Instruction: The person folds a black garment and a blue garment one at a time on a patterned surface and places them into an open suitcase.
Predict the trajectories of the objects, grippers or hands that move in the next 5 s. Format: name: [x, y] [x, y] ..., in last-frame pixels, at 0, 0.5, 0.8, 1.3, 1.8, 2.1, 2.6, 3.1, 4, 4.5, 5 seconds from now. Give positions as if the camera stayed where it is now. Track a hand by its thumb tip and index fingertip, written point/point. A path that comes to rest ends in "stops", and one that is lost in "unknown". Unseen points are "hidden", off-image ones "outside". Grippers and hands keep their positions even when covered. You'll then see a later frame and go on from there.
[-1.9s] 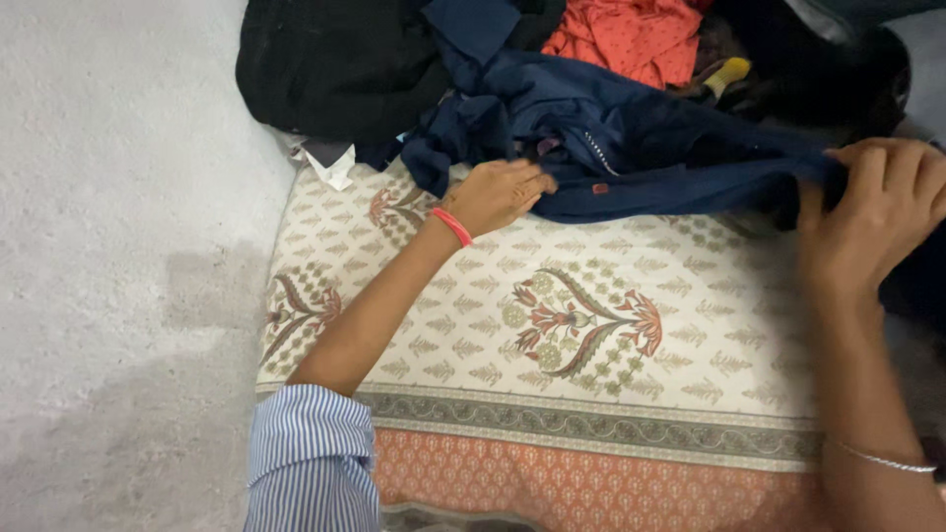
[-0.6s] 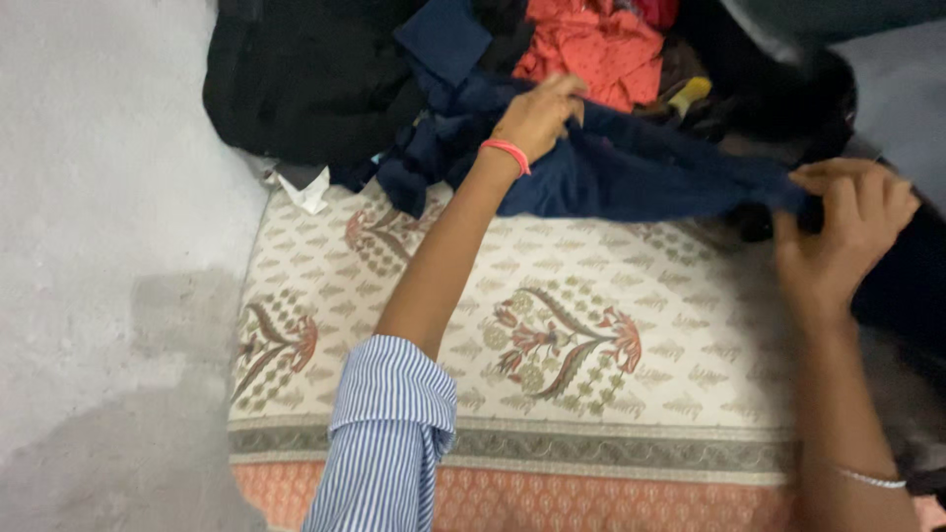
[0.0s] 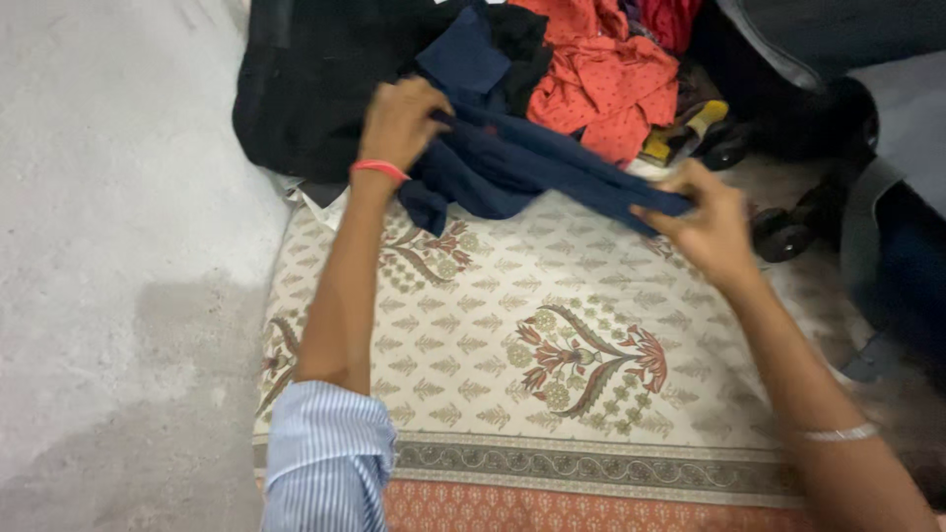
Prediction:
navy blue shirt: [525, 163] [612, 166] [642, 177] [639, 167] [638, 175] [639, 176] [642, 173] [636, 176] [637, 143] [624, 203] [626, 178]
left hand: [452, 128]/[447, 114] [501, 164]/[496, 140] [530, 178]/[526, 162] [544, 155]/[535, 147] [552, 156]/[548, 135] [558, 171]/[556, 147] [546, 175]/[551, 178] [518, 159]/[492, 162] [547, 91]/[558, 43] [652, 171]/[639, 91] [531, 189]/[526, 170]
right hand: [644, 209]/[672, 192] [759, 93]/[766, 81] [798, 106]/[803, 95] [812, 98]/[817, 86] [803, 104]/[810, 90] [797, 107]/[800, 91] [809, 97]/[816, 83] [778, 96]/[791, 84] [829, 49]/[857, 13] [680, 163]/[697, 154] [743, 168]/[750, 176]

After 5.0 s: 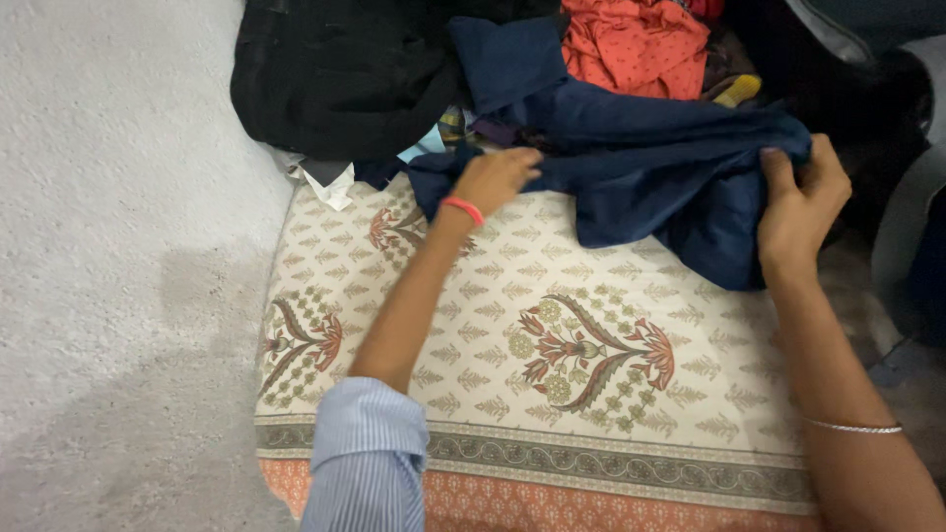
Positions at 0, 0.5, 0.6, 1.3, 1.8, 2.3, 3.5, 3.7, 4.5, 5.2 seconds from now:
navy blue shirt: [643, 166] [624, 168] [627, 168] [628, 176] [629, 171] [636, 183] [632, 142] [646, 163] [635, 169] [654, 169]
left hand: [541, 174]/[536, 153] [552, 157]/[547, 145] [577, 142]/[579, 122] [611, 124]/[599, 104] [578, 92]/[589, 86] [592, 186]/[584, 128] [545, 161]/[543, 138] [582, 216]/[578, 168] [558, 228]/[553, 215] [621, 188]/[615, 147]
right hand: [771, 157]/[777, 167] [749, 170]/[766, 180] [749, 170]/[766, 181] [745, 169]/[756, 172] [748, 171]/[759, 178] [754, 173]/[760, 174] [765, 76]/[783, 54] [774, 137]/[792, 117] [781, 154]/[801, 143] [779, 154]/[796, 143]

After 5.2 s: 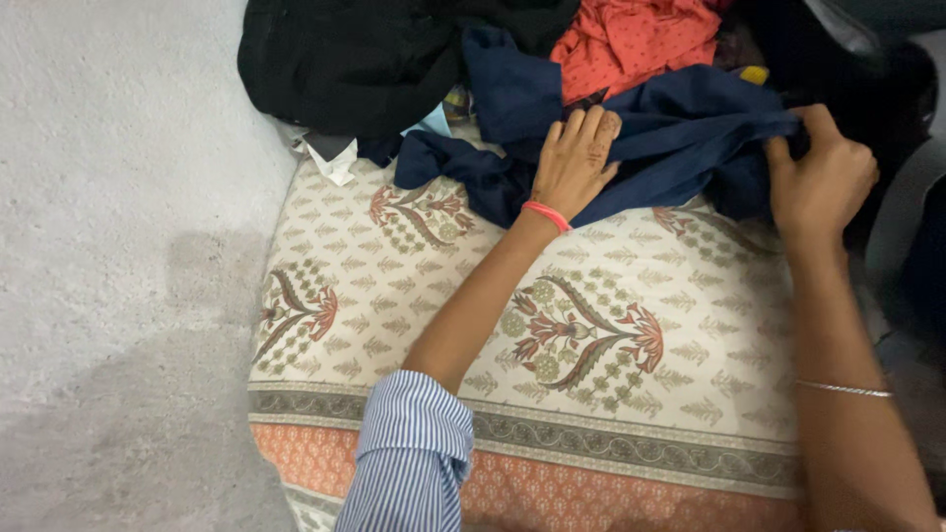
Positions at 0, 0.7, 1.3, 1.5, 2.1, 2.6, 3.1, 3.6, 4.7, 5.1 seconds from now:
navy blue shirt: [650, 148] [652, 144] [640, 147] [638, 145] [618, 149] [675, 147] [711, 178] [672, 208] [652, 191] [656, 202]
left hand: [616, 167]/[612, 123] [613, 159]/[607, 130] [576, 168]/[588, 155] [584, 195]/[593, 182] [520, 136]/[519, 125] [542, 68]/[542, 39] [591, 66]/[592, 62] [680, 129]/[683, 120] [546, 171]/[566, 125] [447, 88]/[437, 64]
right hand: [777, 137]/[795, 126] [782, 139]/[799, 126] [770, 140]/[789, 130] [773, 142]/[789, 131] [721, 163]/[745, 141] [812, 125]/[811, 122] [822, 108]/[853, 108] [689, 146]/[697, 103] [723, 152]/[724, 154] [725, 151]/[732, 149]

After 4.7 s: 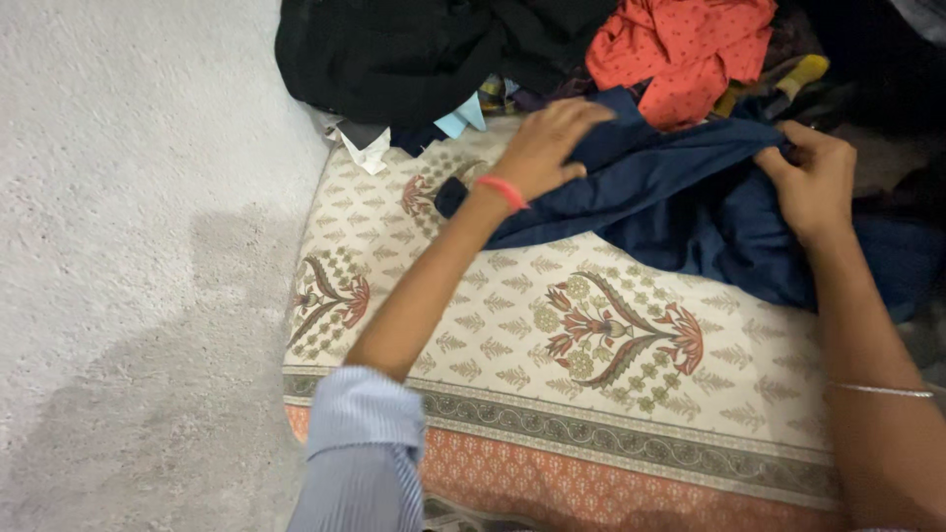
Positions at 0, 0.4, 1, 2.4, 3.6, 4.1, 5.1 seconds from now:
navy blue shirt: [687, 192] [691, 203] [695, 192] [692, 183] [689, 186] [716, 183] [679, 144]
left hand: [579, 169]/[602, 124] [484, 85]/[475, 61] [595, 112]/[601, 95] [562, 197]/[578, 172] [565, 207]/[565, 188] [551, 185]/[546, 175] [486, 67]/[495, 49]
right hand: [764, 154]/[765, 157] [766, 153]/[774, 151] [765, 148]/[772, 146] [779, 134]/[784, 129] [787, 145]/[784, 130] [806, 135]/[813, 121] [821, 75]/[826, 75]

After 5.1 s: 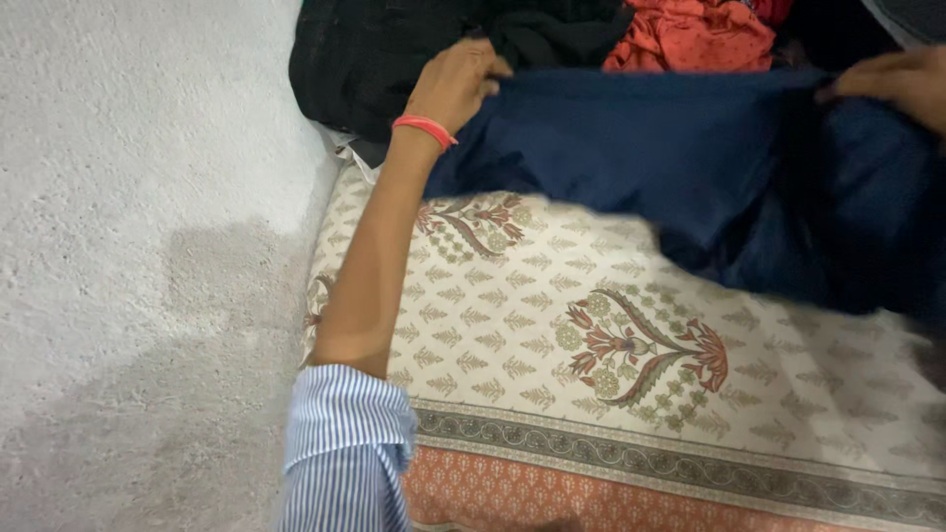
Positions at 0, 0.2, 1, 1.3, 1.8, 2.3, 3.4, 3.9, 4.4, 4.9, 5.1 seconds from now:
navy blue shirt: [695, 163] [775, 131] [699, 202] [700, 201] [687, 198] [729, 194] [727, 187] [718, 191] [704, 212] [706, 199] [702, 175]
left hand: [498, 92]/[507, 74] [485, 81]/[508, 49] [580, 185]/[599, 151] [587, 222]/[585, 211] [558, 177]/[547, 206] [625, 165]/[642, 107] [657, 131]/[661, 119] [657, 132]/[653, 128] [651, 113]/[650, 113] [659, 128]/[663, 119] [660, 147]/[648, 123]
right hand: [837, 89]/[841, 88] [860, 75]/[884, 68] [586, 196]/[598, 173] [596, 190]/[601, 185] [589, 192]/[595, 184] [660, 147]/[651, 150] [687, 148]/[670, 141] [663, 145]/[667, 141] [665, 178]/[655, 156] [678, 147]/[685, 98] [703, 120]/[717, 94]

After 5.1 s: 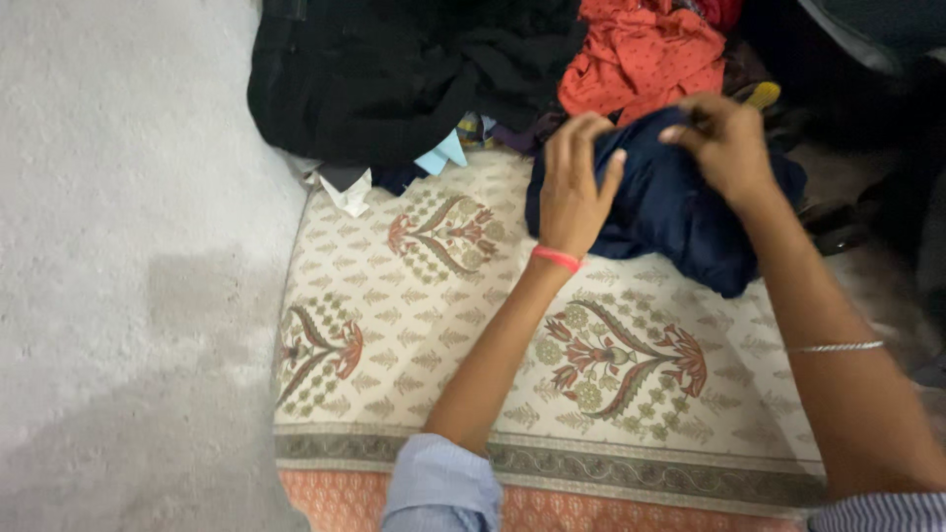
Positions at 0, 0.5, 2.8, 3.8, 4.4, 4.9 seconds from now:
navy blue shirt: [668, 192] [758, 133] [601, 75] [616, 240] [605, 238] [647, 233]
left hand: [627, 168]/[614, 144] [587, 198]/[605, 170] unknown
right hand: [666, 138]/[677, 112] [855, 15]/outside [810, 144]/[814, 114] [576, 221]/[582, 185] [535, 202]/[554, 175] [787, 152]/[703, 134]

